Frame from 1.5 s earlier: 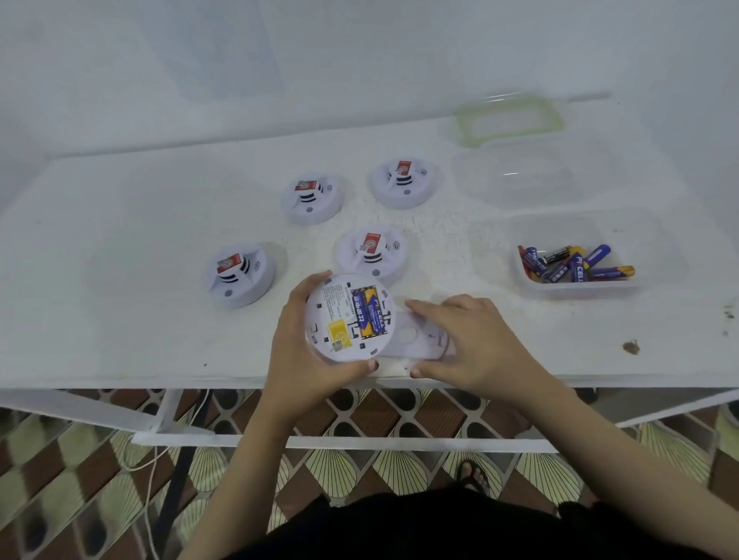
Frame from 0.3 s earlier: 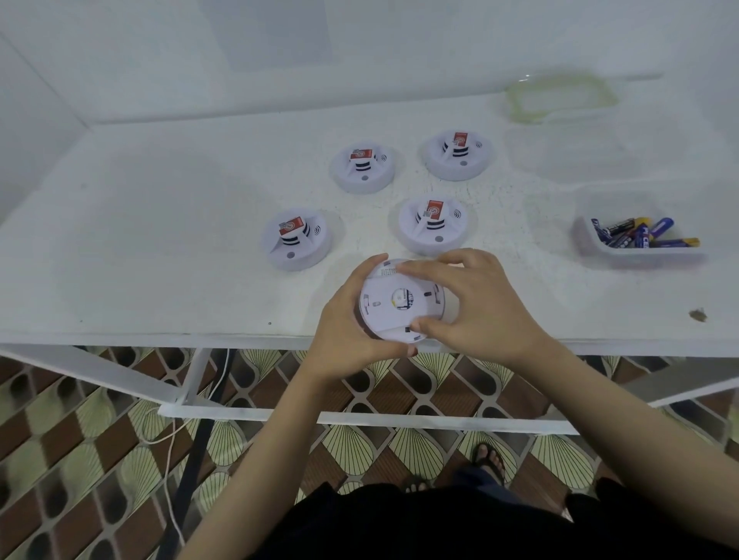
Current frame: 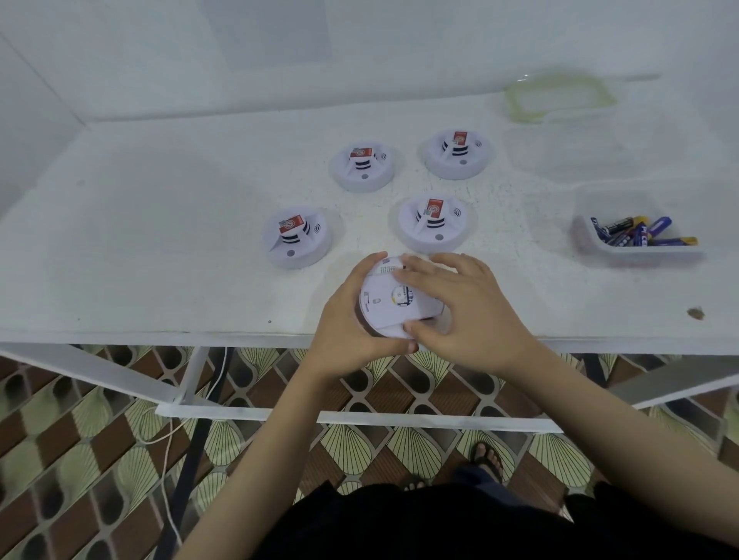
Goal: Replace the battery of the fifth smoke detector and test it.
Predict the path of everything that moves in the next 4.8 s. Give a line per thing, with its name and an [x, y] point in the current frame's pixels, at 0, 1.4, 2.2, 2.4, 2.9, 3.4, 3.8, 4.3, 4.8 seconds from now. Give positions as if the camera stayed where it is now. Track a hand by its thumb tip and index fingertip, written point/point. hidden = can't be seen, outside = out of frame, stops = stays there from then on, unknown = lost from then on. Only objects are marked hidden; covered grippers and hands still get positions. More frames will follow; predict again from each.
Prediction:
left hand: [418, 346]/[386, 257] [415, 347]/[386, 264] [411, 342]/[387, 264] [408, 344]/[384, 264] [409, 343]/[388, 263] [413, 343]/[395, 261] [413, 332]/[388, 265] [416, 336]/[397, 266] [421, 342]/[383, 260]
right hand: [406, 322]/[393, 269] [386, 318]/[393, 271] [400, 319]/[395, 264] [412, 321]/[401, 265] [417, 317]/[402, 269] [398, 314]/[414, 279] [396, 320]/[420, 285] [395, 318]/[414, 280] [391, 322]/[412, 285]

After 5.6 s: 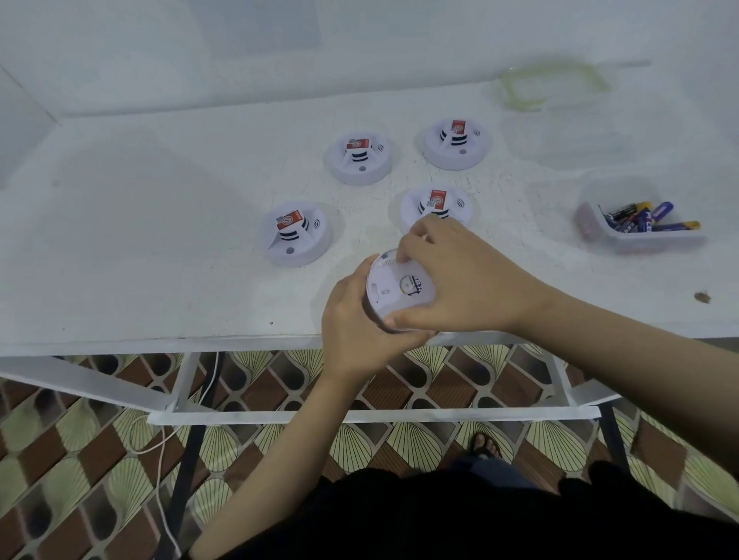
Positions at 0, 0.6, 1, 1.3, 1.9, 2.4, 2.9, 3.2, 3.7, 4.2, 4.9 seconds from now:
white round smoke detector: [404, 291] [415, 281] [415, 279] [423, 279] [422, 283] [422, 284] stops
left hand: [433, 324]/[387, 258] [433, 319]/[397, 252] [430, 319]/[381, 243] [429, 331]/[395, 249] [421, 336]/[396, 244] [417, 337]/[398, 247] [417, 336]/[397, 248] [415, 336]/[399, 248] [409, 333]/[399, 247] stops
right hand: [385, 318]/[400, 261] [433, 273]/[408, 249] [434, 285]/[423, 233] [434, 291]/[430, 236] [427, 319]/[425, 241] [426, 321]/[425, 243] [427, 321]/[425, 243] [427, 326]/[424, 244] [448, 313]/[427, 242] stops

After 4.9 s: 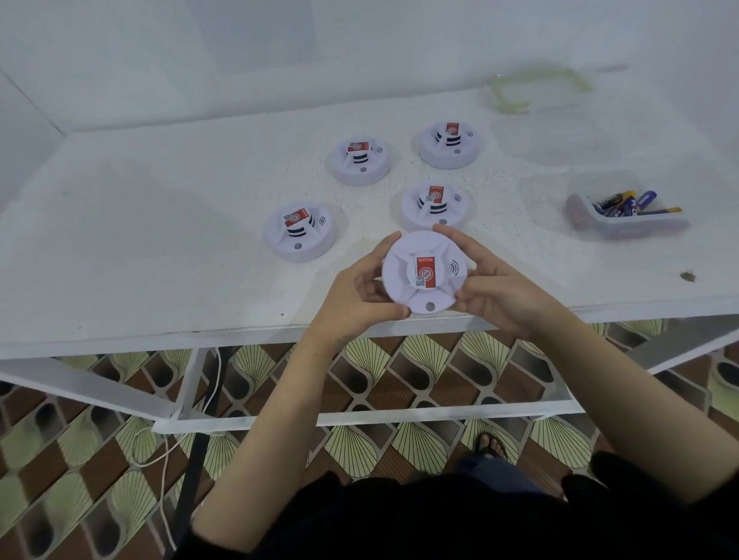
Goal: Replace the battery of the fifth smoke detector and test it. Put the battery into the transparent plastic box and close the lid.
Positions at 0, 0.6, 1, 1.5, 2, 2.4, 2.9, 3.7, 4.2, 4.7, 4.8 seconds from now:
white round smoke detector: [424, 271] [425, 271] [424, 272] [423, 271] [369, 209] [292, 160] [280, 171] stops
clear green-rimmed lid: [538, 88] [538, 88] [538, 88] [538, 88] [538, 88] [538, 88] [538, 88] [538, 88] [537, 88] [546, 71] [558, 45]
left hand: [409, 316]/[399, 238] [403, 314]/[398, 239] [407, 313]/[399, 238] [406, 311]/[397, 242] [368, 242]/[356, 177] [286, 179]/[277, 140] [277, 186]/[258, 159] [473, 109]/[475, 86] [492, 107]/[503, 97] [509, 70]/[510, 61] [522, 36]/[523, 29]
right hand: [450, 293]/[430, 232] [453, 293]/[431, 233] [447, 291]/[430, 233] [449, 294]/[426, 232] [386, 239]/[366, 171] [305, 178]/[301, 136] [299, 175]/[306, 156] [584, 84]/[579, 81] [606, 96]/[587, 85] [614, 41]/[610, 41] [637, 6]/[635, 3]

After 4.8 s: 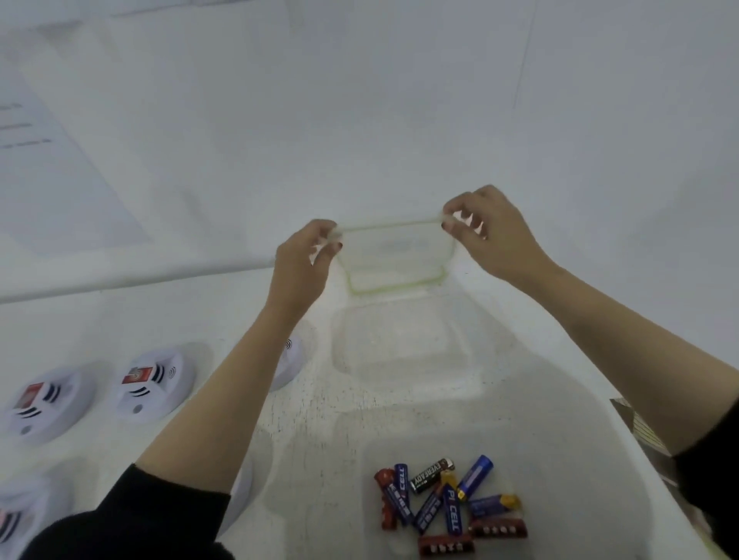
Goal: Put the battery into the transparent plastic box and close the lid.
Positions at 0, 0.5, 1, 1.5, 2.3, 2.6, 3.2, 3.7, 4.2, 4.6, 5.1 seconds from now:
clear green-rimmed lid: [390, 237] [412, 309] [411, 329] [417, 339] [418, 339] [422, 334] [414, 326] [406, 339] [414, 334] stops
left hand: [331, 242]/[334, 234] [338, 301]/[333, 287] [344, 331]/[343, 314] [410, 388]/[393, 314] [406, 379]/[395, 313] [357, 348]/[388, 311] [421, 381]/[391, 304] [327, 364]/[381, 317] [401, 372]/[393, 312] [342, 350]/[393, 299] [442, 385]/[402, 302]
right hand: [445, 220]/[442, 217] [471, 278]/[477, 286] [468, 306]/[466, 292] [432, 390]/[423, 312] [443, 381]/[426, 319] [470, 374]/[434, 327] [441, 379]/[437, 337] [448, 364]/[429, 303] [437, 368]/[431, 322] [455, 376]/[431, 327] [461, 377]/[440, 343]

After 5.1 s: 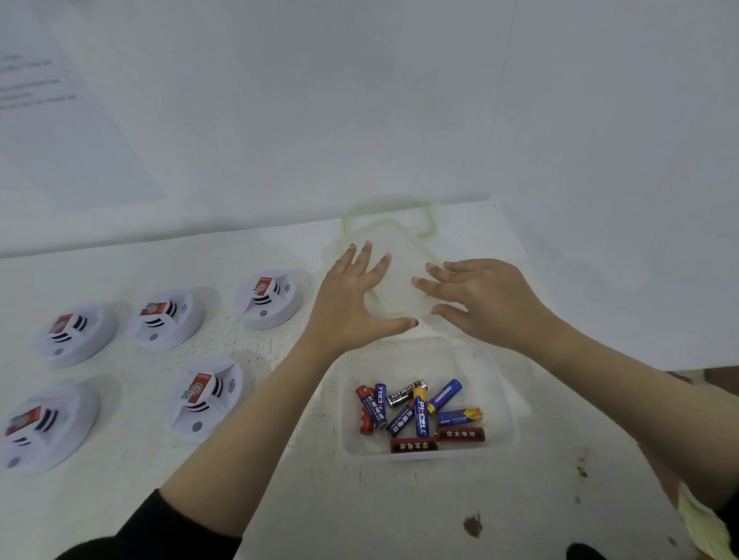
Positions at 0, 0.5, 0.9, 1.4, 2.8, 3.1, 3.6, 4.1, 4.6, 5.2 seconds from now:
clear green-rimmed lid: [388, 222] [388, 222] [388, 222] [388, 222] [378, 237] [394, 334] [410, 409] [422, 398] [411, 407] [417, 407]
left hand: [420, 318]/[388, 248] [369, 254]/[374, 243] [340, 277]/[347, 266] [339, 235]/[340, 223] [301, 229]/[282, 236] [318, 334]/[317, 308] [335, 413]/[338, 383] [346, 403]/[353, 371] [376, 436]/[380, 370] [408, 453]/[401, 372]
right hand: [440, 315]/[421, 283] [463, 273]/[432, 263] [445, 258]/[428, 238] [447, 209]/[442, 213] [459, 221]/[488, 231] [466, 314]/[456, 302] [483, 380]/[471, 362] [487, 362]/[471, 337] [454, 396]/[452, 345] [428, 471]/[433, 364]

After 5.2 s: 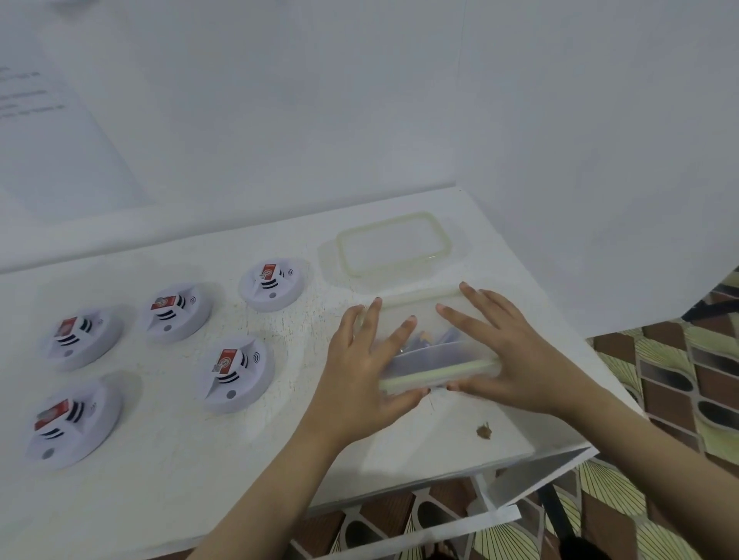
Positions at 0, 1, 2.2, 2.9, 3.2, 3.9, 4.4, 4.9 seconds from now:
clear green-rimmed lid: [430, 339] [413, 371] [409, 364] [396, 367] [392, 362] [390, 357] [396, 346] [423, 326]
transparent plastic box with batteries: [430, 351] [414, 379] [411, 374] [399, 377] [395, 370] [393, 365] [397, 356] [422, 339]
left hand: [427, 377]/[411, 317] [444, 461]/[420, 337] [407, 424]/[417, 340] [316, 372]/[390, 333] [417, 443]/[411, 347] [359, 336]/[363, 311] [352, 325]/[361, 299] [358, 351]/[364, 328]
right hand: [446, 383]/[437, 304] [446, 443]/[434, 366] [435, 397]/[418, 345] [450, 409]/[419, 358] [418, 421]/[412, 370] [444, 403]/[419, 366] [437, 366]/[426, 332] [480, 298]/[448, 285]

